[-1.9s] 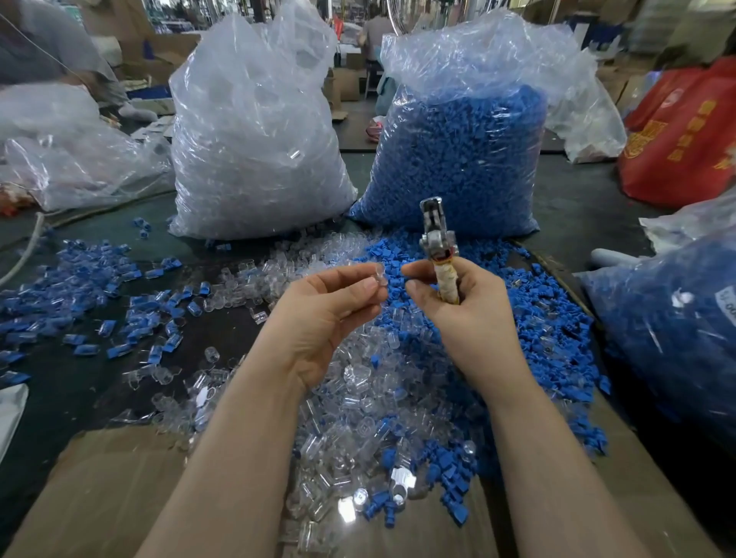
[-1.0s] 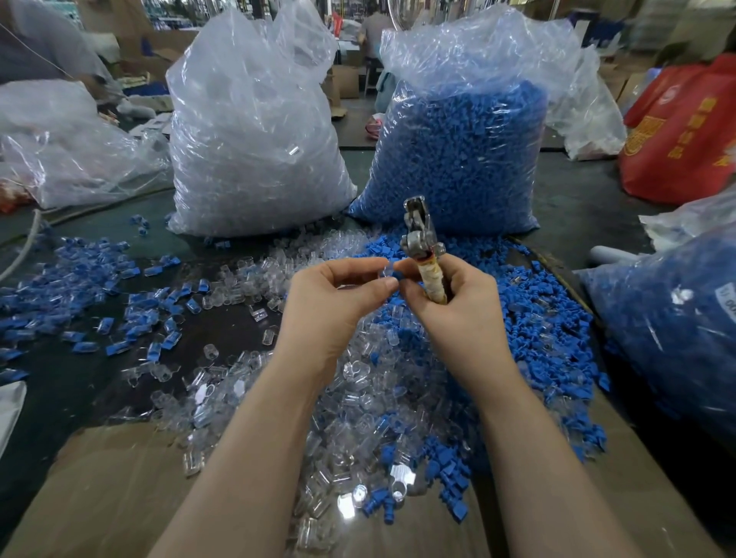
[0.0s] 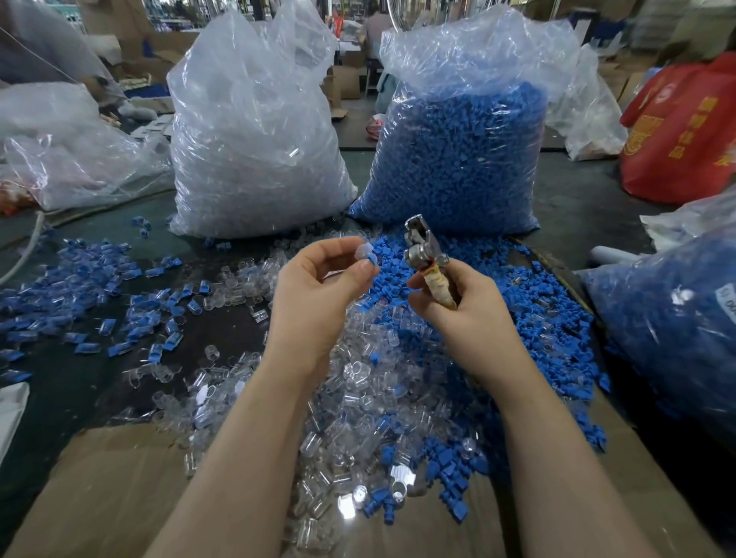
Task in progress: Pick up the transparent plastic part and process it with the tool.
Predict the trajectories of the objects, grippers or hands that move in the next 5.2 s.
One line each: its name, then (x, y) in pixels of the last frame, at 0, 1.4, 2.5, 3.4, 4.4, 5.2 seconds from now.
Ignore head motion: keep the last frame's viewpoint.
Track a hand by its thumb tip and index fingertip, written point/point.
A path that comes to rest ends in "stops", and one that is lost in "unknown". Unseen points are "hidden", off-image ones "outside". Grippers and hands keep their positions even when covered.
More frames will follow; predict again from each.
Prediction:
metal pliers with taped handle: (427, 258) (414, 265) (401, 282) (483, 287) (479, 298) (442, 247)
transparent plastic part: (363, 252) (365, 255) (379, 263) hidden hidden hidden
left hand: (371, 267)/(365, 245) (373, 269)/(367, 245) (377, 273)/(370, 242) (159, 288)/(172, 285) (298, 302)/(299, 300) (382, 286)/(369, 260)
right hand: (409, 293)/(410, 287) (400, 296)/(401, 290) (417, 318)/(404, 312) (490, 316)/(501, 312) (487, 328)/(499, 324) (407, 272)/(411, 268)

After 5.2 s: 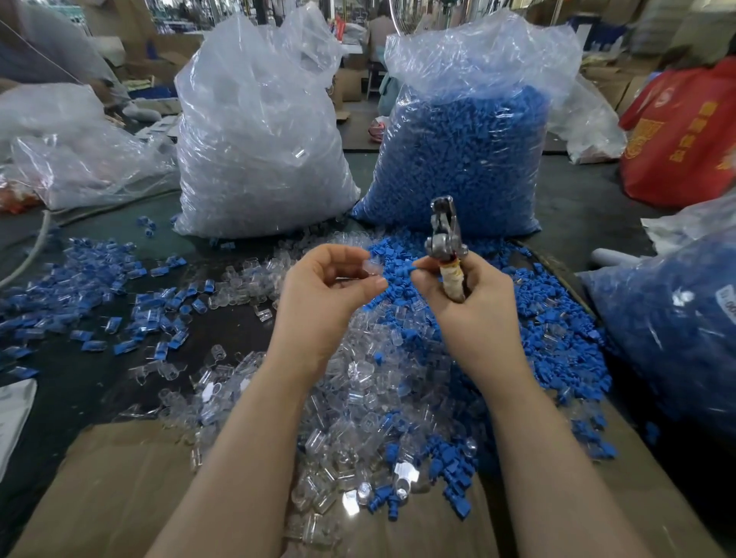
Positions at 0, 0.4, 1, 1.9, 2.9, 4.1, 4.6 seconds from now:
metal pliers with taped handle: (446, 247) (432, 252) (421, 255) (409, 279) (404, 287) (414, 283) (402, 281)
transparent plastic part: (373, 267) (382, 275) (388, 272) (369, 258) (376, 266) hidden hidden
small blue plastic insert: hidden (406, 270) (396, 272) (377, 262) hidden hidden hidden
left hand: (386, 286)/(374, 260) (392, 286)/(387, 264) (398, 282)/(396, 260) (375, 272)/(369, 245) (372, 277)/(365, 243) (163, 286)/(189, 288) (412, 292)/(401, 288)
right hand: (411, 272)/(415, 268) (403, 271)/(410, 274) (397, 278)/(401, 271) (398, 305)/(402, 299) (400, 312)/(396, 310) (411, 307)/(423, 313) (412, 315)/(420, 304)

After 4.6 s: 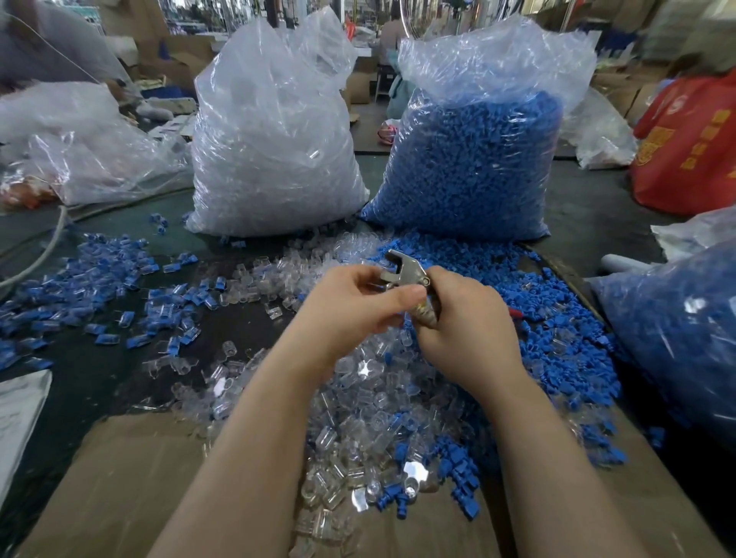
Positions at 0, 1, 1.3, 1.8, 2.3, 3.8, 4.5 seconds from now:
metal pliers with taped handle: (413, 282) (483, 296) (474, 295) (484, 247) (461, 238) (444, 237) (428, 241)
left hand: (423, 292)/(412, 289) (308, 323)/(284, 302) (305, 323)/(301, 316) (301, 309)/(298, 312) (312, 322)/(318, 320) (403, 287)/(403, 270) (406, 288)/(405, 270)
right hand: (422, 316)/(430, 305) (500, 331)/(513, 330) (492, 326)/(506, 325) (462, 284)/(468, 293) (442, 282)/(444, 287) (416, 275)/(425, 288) (408, 278)/(416, 284)

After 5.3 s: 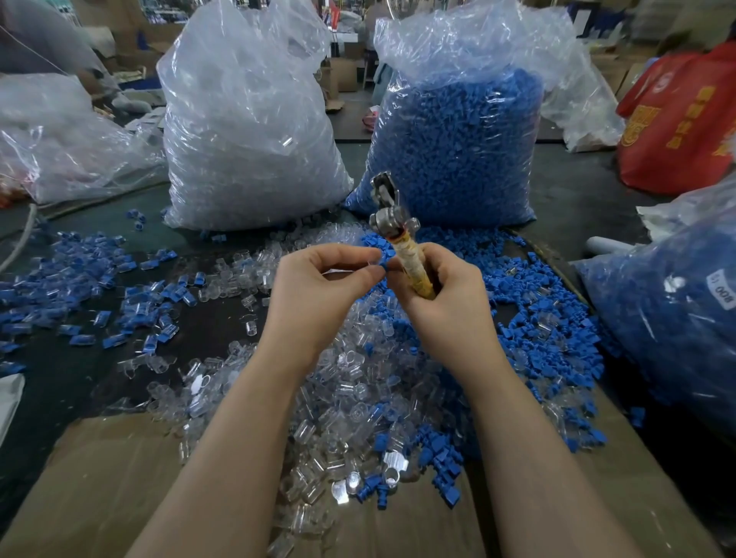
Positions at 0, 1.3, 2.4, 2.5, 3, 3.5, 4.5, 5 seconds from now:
metal pliers with taped handle: (399, 234) (388, 268) (431, 253) (440, 256) (453, 283) (443, 289) (435, 231) (443, 223)
transparent plastic part: (378, 263) (349, 241) hidden hidden hidden hidden hidden hidden
small blue plastic insert: (384, 263) (356, 248) hidden hidden hidden hidden hidden hidden
left hand: (380, 269)/(380, 255) (354, 258)/(347, 236) unknown
right hand: (385, 272)/(387, 275) (393, 319)/(399, 304) (448, 280)/(445, 269) (464, 285)/(459, 269) (473, 309)/(484, 303) (464, 314)/(473, 309) (417, 267)/(411, 269) (398, 263)/(410, 264)

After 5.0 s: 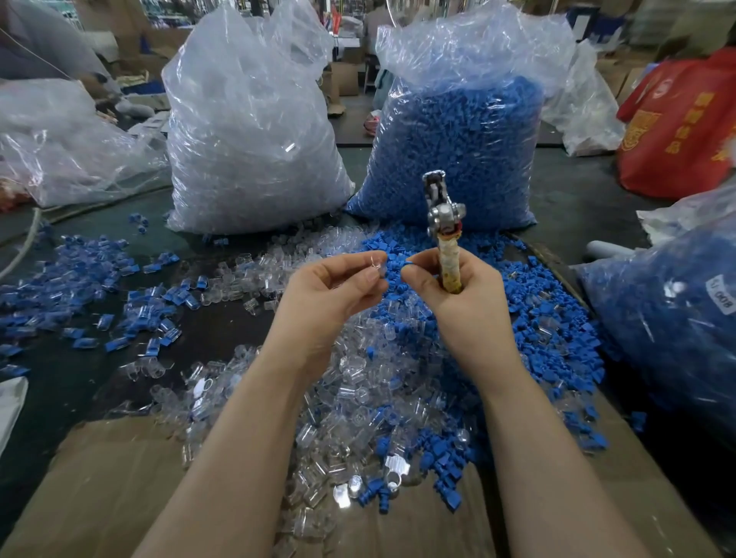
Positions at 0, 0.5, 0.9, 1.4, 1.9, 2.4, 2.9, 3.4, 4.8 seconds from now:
metal pliers with taped handle: (445, 228) (415, 238) (410, 238) (418, 240) (395, 270) (393, 274) (393, 273) (443, 281) (447, 291)
transparent plastic part: (377, 266) (384, 270) (381, 269) (368, 258) (359, 245) (365, 251) (365, 254) (182, 284) hidden
small blue plastic insert: (405, 263) (391, 271) (389, 269) (374, 262) (366, 252) (369, 256) (368, 257) (186, 285) hidden
left hand: (377, 275)/(383, 259) (379, 275)/(392, 255) (385, 278)/(386, 251) (374, 268)/(371, 246) (365, 263)/(358, 240) (365, 265)/(358, 242) (361, 268)/(361, 243) (180, 287)/(190, 276) (316, 307)/(315, 292)
right hand: (400, 267)/(412, 268) (391, 274)/(400, 280) (393, 273)/(397, 280) (404, 275)/(404, 281) (398, 311)/(404, 308) (407, 319)/(401, 312) (412, 315)/(408, 309) (463, 302)/(467, 301) (464, 316)/(470, 313)

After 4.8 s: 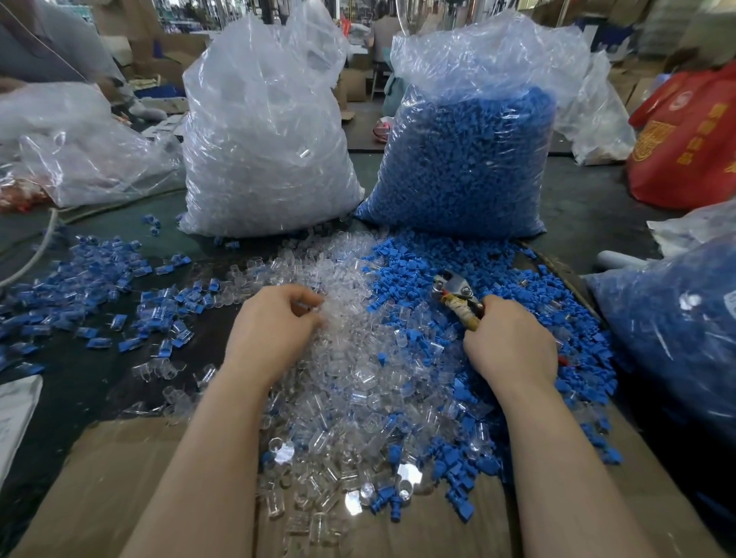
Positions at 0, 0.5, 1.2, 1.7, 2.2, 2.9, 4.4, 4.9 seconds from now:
metal pliers with taped handle: (458, 299) (484, 284) (464, 297) (461, 292) (457, 289) (458, 302) (449, 300) (447, 296)
transparent plastic part: hidden (320, 283) (348, 286) (347, 288) (353, 289) (351, 287) (359, 291) (360, 290)
left hand: (327, 313)/(326, 298) (322, 292)/(322, 279) (354, 295)/(339, 284) (355, 301)/(341, 287) (358, 299)/(345, 285) (358, 299)/(345, 284) (361, 304)/(353, 287) (363, 303)/(354, 287)
right hand: (474, 324)/(481, 321) (502, 325)/(516, 313) (482, 323)/(490, 318) (481, 323)/(492, 317) (475, 313)/(481, 314) (477, 325)/(484, 321) (471, 322)/(477, 326) (467, 317)/(472, 324)

